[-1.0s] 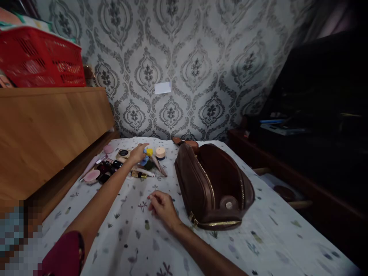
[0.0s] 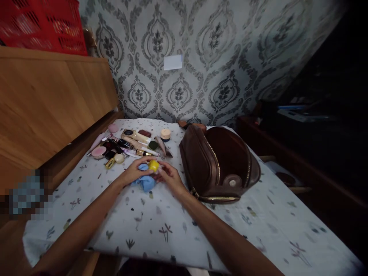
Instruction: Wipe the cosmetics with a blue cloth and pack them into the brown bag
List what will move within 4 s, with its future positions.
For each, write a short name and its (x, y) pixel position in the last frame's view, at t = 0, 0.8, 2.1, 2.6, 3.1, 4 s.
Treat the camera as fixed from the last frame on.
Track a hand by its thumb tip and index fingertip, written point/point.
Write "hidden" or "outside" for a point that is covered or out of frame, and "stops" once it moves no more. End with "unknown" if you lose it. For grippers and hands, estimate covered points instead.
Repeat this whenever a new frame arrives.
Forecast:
blue cloth: (145, 179) (154, 175) (169, 185) (152, 172) (155, 176) (149, 170)
small jar with yellow cap: (154, 166) hidden hidden (165, 175) (165, 174) (161, 169)
left hand: (153, 169)/(155, 158) (157, 176)/(160, 167) (173, 183)/(169, 175) (152, 160)/(158, 165) (165, 178)/(168, 168) (161, 171)/(160, 162)
right hand: (158, 168)/(157, 161) (153, 175)/(155, 174) unknown

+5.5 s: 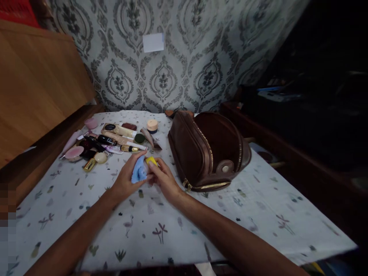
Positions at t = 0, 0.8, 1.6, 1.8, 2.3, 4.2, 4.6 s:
blue cloth: (139, 169) (133, 169) (140, 182) (134, 172) (140, 187) (198, 132) (189, 147)
small jar with yellow cap: (151, 163) (146, 165) (150, 172) (146, 171) (151, 175) hidden (230, 131)
left hand: (149, 175)/(147, 154) (141, 165)/(142, 161) (145, 174)/(148, 164) (141, 168)/(142, 161) (144, 172)/(148, 165) (207, 141)/(205, 130) (202, 143)/(203, 142)
right hand: (148, 163)/(148, 165) (147, 165)/(149, 164) (150, 155)/(146, 177) (150, 160)/(147, 171) (149, 163)/(150, 178) unknown

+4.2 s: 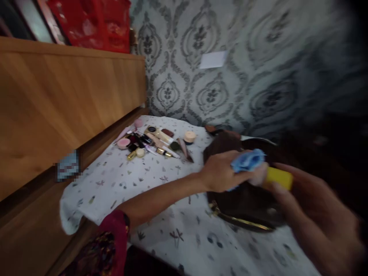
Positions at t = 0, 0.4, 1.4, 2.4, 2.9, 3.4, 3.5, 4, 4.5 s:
blue cloth: (248, 160) (233, 173) (227, 175) (229, 175) (229, 176) (228, 175) (227, 176) (228, 175) (231, 175)
small jar with yellow cap: hidden (294, 173) (237, 163) (238, 165) (257, 169) (257, 169) (257, 169) (234, 164) hidden
left hand: (257, 173)/(257, 161) (251, 174)/(252, 173) (245, 176)/(251, 175) (245, 177)/(253, 176) (244, 177)/(251, 176) (244, 177)/(250, 173) (244, 177)/(250, 174) (244, 178)/(253, 176) (247, 178)/(253, 177)

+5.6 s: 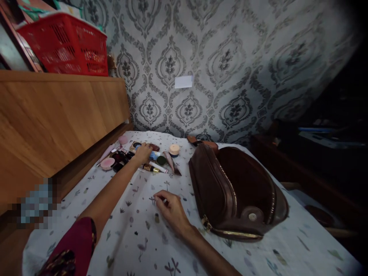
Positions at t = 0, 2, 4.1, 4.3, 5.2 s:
blue cloth: (152, 155) (124, 151) (125, 159) (121, 162) (124, 156)
left hand: (153, 156)/(152, 149) (124, 155)/(121, 151) (128, 159)/(126, 158) (123, 160)/(121, 157) (124, 158)/(122, 154)

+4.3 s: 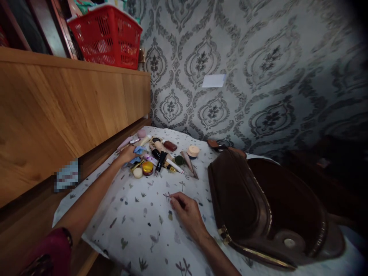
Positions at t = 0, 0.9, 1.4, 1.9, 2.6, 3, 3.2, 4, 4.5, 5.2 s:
blue cloth: (138, 154) (142, 149) (147, 171) (149, 151) (155, 152) (151, 146) (151, 149) (156, 161) (155, 161) (166, 171)
left hand: (141, 152)/(139, 149) (142, 151)/(140, 147) (142, 172)/(149, 161) (148, 153)/(147, 149) (153, 154)/(151, 152) (152, 148)/(149, 146) (150, 151)/(148, 148) (153, 162)/(151, 158) (152, 164)/(154, 155) (163, 173)/(167, 163)

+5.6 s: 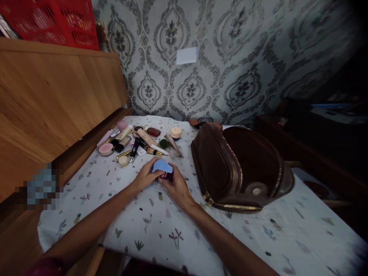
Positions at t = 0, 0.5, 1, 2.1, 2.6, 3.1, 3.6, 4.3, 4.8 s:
blue cloth: (162, 166) (159, 171) (154, 169) (150, 167) (161, 175) (156, 172) (163, 172) (158, 169) (157, 168)
left hand: (165, 171)/(165, 162) (162, 175)/(168, 163) (161, 164)/(167, 166) (162, 172)/(158, 176) (159, 172)/(170, 169) (155, 179)/(162, 157) (158, 173)/(170, 170) (166, 179)/(165, 159) (164, 173)/(164, 160)
right hand: (160, 178)/(164, 164) (160, 178)/(164, 169) (157, 185)/(159, 170) (162, 177)/(166, 164) (161, 179)/(164, 165) (160, 181)/(168, 162) (160, 184)/(163, 171) (166, 173)/(170, 166) (170, 169)/(169, 167)

